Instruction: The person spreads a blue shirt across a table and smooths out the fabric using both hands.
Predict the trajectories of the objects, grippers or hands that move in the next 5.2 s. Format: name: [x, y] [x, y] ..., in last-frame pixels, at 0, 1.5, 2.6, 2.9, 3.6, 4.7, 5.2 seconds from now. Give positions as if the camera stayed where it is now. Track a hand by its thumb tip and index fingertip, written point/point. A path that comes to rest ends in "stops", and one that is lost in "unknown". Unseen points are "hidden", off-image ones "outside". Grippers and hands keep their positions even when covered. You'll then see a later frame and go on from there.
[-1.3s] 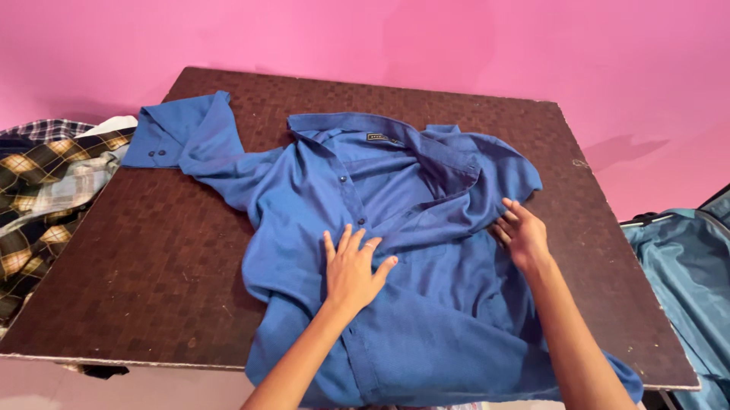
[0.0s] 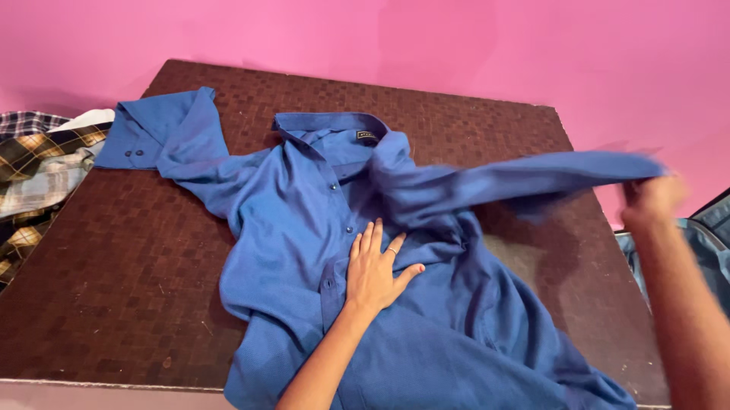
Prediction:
blue button-up shirt: [371, 256] [366, 232] [363, 233] [362, 234] [367, 229] [370, 211] [365, 228]
left hand: [422, 267]/[399, 234] [369, 143]/[372, 118] [442, 203]/[425, 165] [437, 202]/[424, 170] [339, 209]/[322, 178] [350, 224]/[329, 180] [342, 219]/[327, 187]
right hand: [642, 160]/[640, 156] [516, 186]/[523, 185] [494, 193]/[495, 173] [494, 189]/[496, 173] [432, 165]/[424, 155] [348, 131]/[341, 120] [470, 213]/[463, 206]

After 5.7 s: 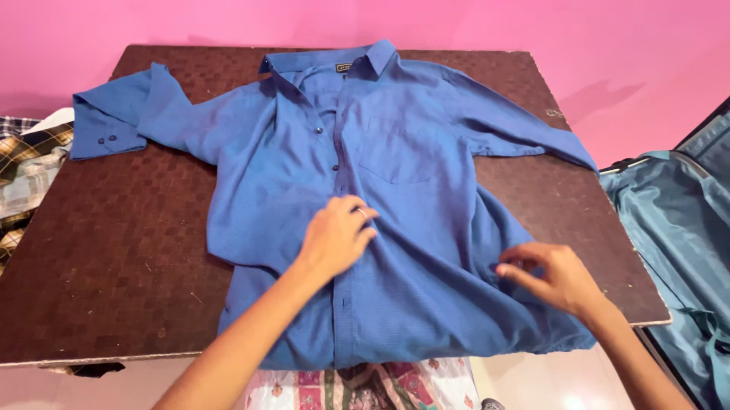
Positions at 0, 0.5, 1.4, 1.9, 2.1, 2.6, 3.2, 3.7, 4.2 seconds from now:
blue button-up shirt: [348, 194] [349, 195] [354, 198] [355, 192] [355, 191] [362, 195] [363, 192] [365, 165] [367, 157]
left hand: [372, 234]/[373, 217] [499, 339]/[534, 283] [512, 160]/[522, 141] [430, 238]/[421, 204] [413, 241]/[394, 203] [378, 232]/[373, 207] [339, 211]/[305, 173] [336, 156]/[308, 124] [321, 139]/[307, 120]
right hand: [502, 273]/[502, 261] [535, 238]/[525, 246] [470, 335]/[461, 290] [556, 270]/[553, 259] [518, 214]/[517, 201] [509, 190]/[513, 177] [440, 182]/[450, 153] [441, 137]/[450, 112] [447, 123]/[453, 116]

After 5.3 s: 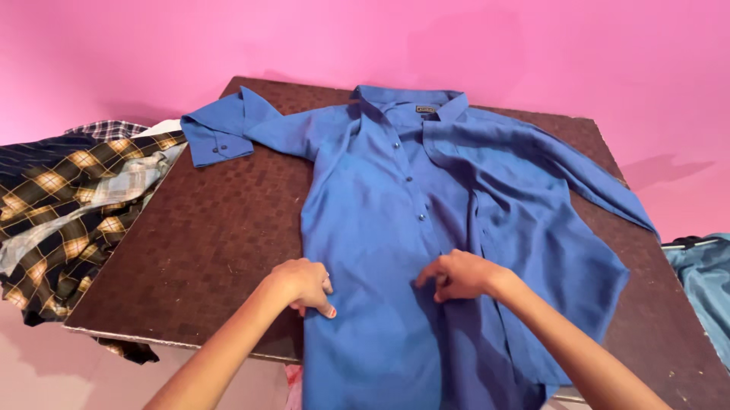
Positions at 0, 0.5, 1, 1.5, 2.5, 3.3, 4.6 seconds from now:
blue button-up shirt: [433, 228] [432, 219] [430, 225] [425, 228] [427, 225] [425, 227] [411, 195]
left hand: [327, 311]/[323, 285] [379, 248]/[353, 213] [360, 251]/[340, 213] [399, 250]/[402, 214] [456, 277]/[443, 234] [413, 249]/[416, 232] [438, 209]/[431, 187]
right hand: [439, 293]/[415, 278] [388, 259]/[390, 223] [444, 254]/[441, 236] [506, 266]/[511, 254] [562, 261]/[564, 248] [577, 302]/[577, 271] [564, 273]/[579, 256]

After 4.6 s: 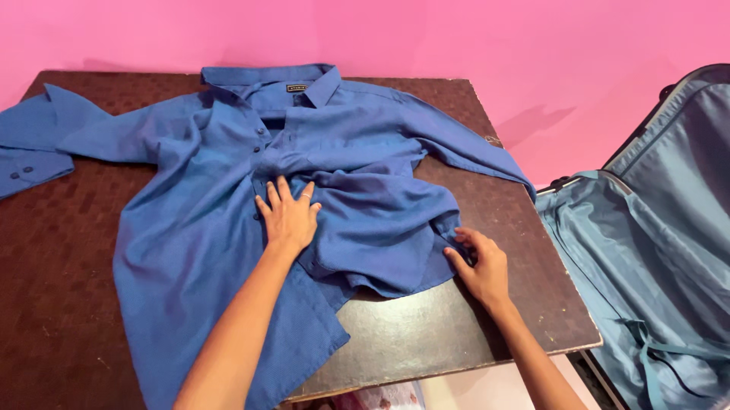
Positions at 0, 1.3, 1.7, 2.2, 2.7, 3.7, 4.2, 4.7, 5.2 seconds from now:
blue button-up shirt: [285, 194] [288, 214] [286, 214] [287, 223] [295, 233] [297, 244] [307, 242] [307, 237] [316, 228]
left hand: [322, 203]/[312, 179] [392, 260]/[359, 234] [376, 254]/[360, 246] [361, 238]/[356, 229] [366, 302]/[359, 280] [318, 274]/[292, 227] [302, 277]/[276, 236] [352, 256]/[330, 220] [360, 244]/[350, 207]
right hand: [448, 250]/[459, 230] [444, 229]/[447, 229] [453, 239]/[464, 235] [540, 220]/[537, 221] [522, 227]/[514, 225] [410, 265]/[419, 239] [403, 254]/[426, 212] [444, 213]/[450, 189] [452, 219]/[460, 193]

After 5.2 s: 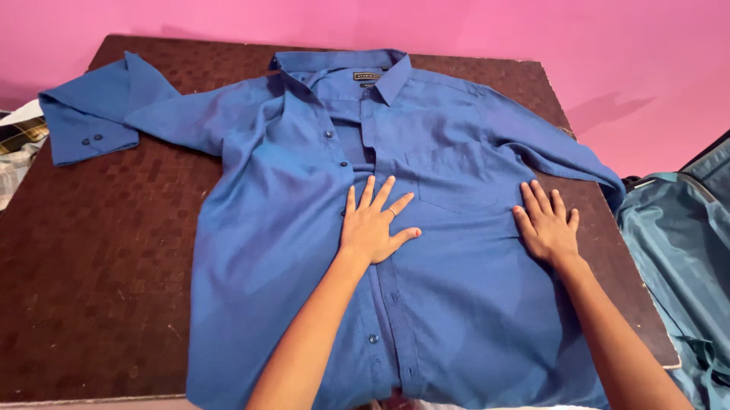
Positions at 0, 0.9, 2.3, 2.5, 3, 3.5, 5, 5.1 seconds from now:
blue button-up shirt: [374, 211] [377, 224] [375, 195] [379, 198] [373, 197] [387, 209] [370, 222] [368, 222]
left hand: [420, 232]/[410, 192] [404, 265]/[398, 232] [163, 170]/[129, 134] [49, 203]/[3, 202] [139, 187]/[113, 156] [145, 201]/[113, 186] [403, 261]/[393, 214] [402, 255]/[391, 212]
right hand: [515, 212]/[526, 185] [522, 239]/[535, 205] [289, 181]/[294, 153] [289, 181]/[294, 154] [288, 180]/[293, 154] [293, 171]/[293, 153] [409, 236]/[425, 195] [409, 231]/[425, 192]

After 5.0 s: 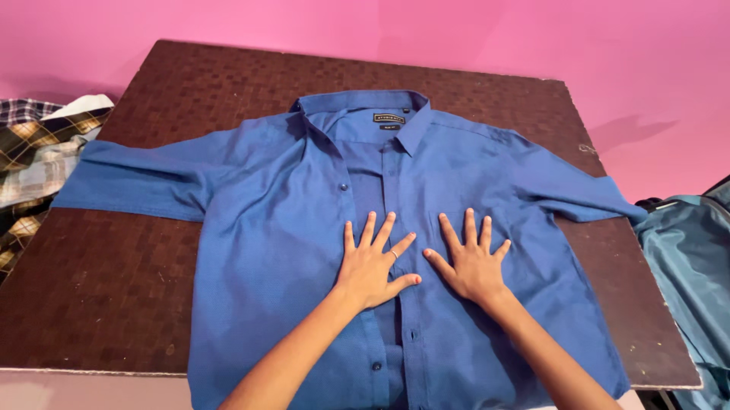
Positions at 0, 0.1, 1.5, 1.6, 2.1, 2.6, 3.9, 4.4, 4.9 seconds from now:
blue button-up shirt: [390, 241] [388, 242] [385, 206] [383, 208] [385, 227] [381, 233] [381, 241] [383, 239] [369, 239]
left hand: [419, 280]/[412, 234] [418, 275]/[409, 232] [412, 232]/[396, 191] [411, 231]/[396, 192] [408, 232]/[397, 196] [406, 238]/[398, 201] [433, 269]/[406, 202] [425, 275]/[402, 213] [290, 175]/[276, 161]
right hand: [425, 255]/[443, 216] [426, 251]/[442, 213] [330, 117]/[326, 106] [342, 101]/[334, 93] [487, 188]/[490, 165] [557, 218]/[561, 194] [445, 149]/[453, 135] [450, 142]/[464, 123] [440, 157]/[437, 145]

